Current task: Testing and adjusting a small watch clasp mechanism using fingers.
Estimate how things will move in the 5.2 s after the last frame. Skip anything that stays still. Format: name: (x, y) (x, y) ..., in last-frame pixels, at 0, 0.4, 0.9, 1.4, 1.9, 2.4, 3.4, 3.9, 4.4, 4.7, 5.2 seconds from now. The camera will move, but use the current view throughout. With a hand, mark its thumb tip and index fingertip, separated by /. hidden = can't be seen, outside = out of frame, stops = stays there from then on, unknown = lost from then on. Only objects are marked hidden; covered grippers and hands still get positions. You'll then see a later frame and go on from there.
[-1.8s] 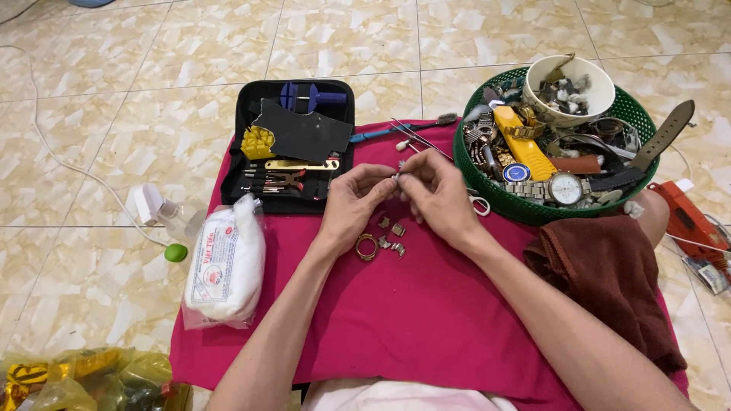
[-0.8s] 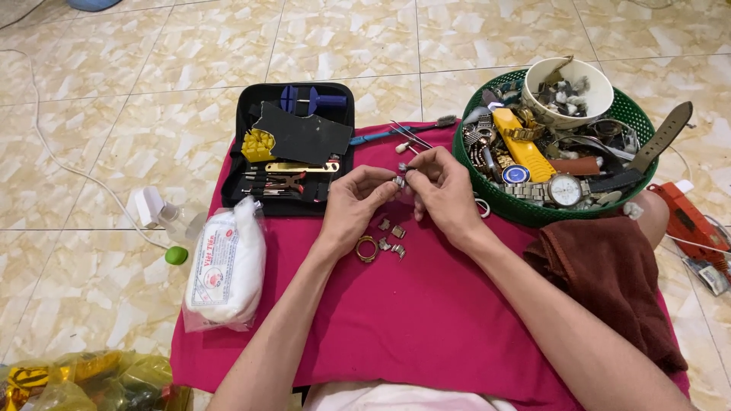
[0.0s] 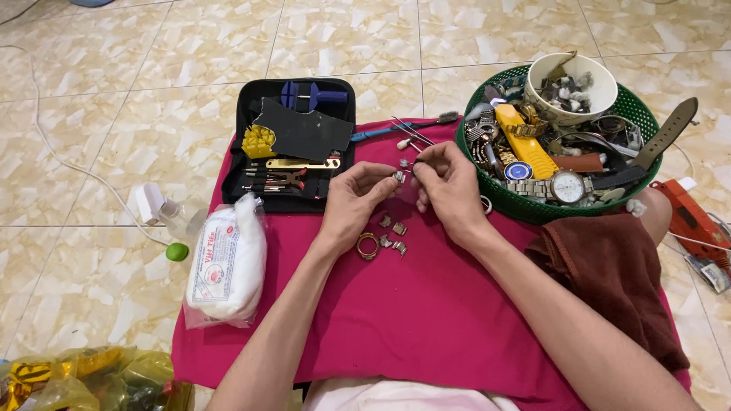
right hand: (416, 167)/(418, 157) (410, 173)/(410, 164) (409, 176)/(409, 166) (409, 173)/(412, 164) (411, 172)/(411, 162) (408, 175)/(408, 164) (407, 176)/(405, 166) stops

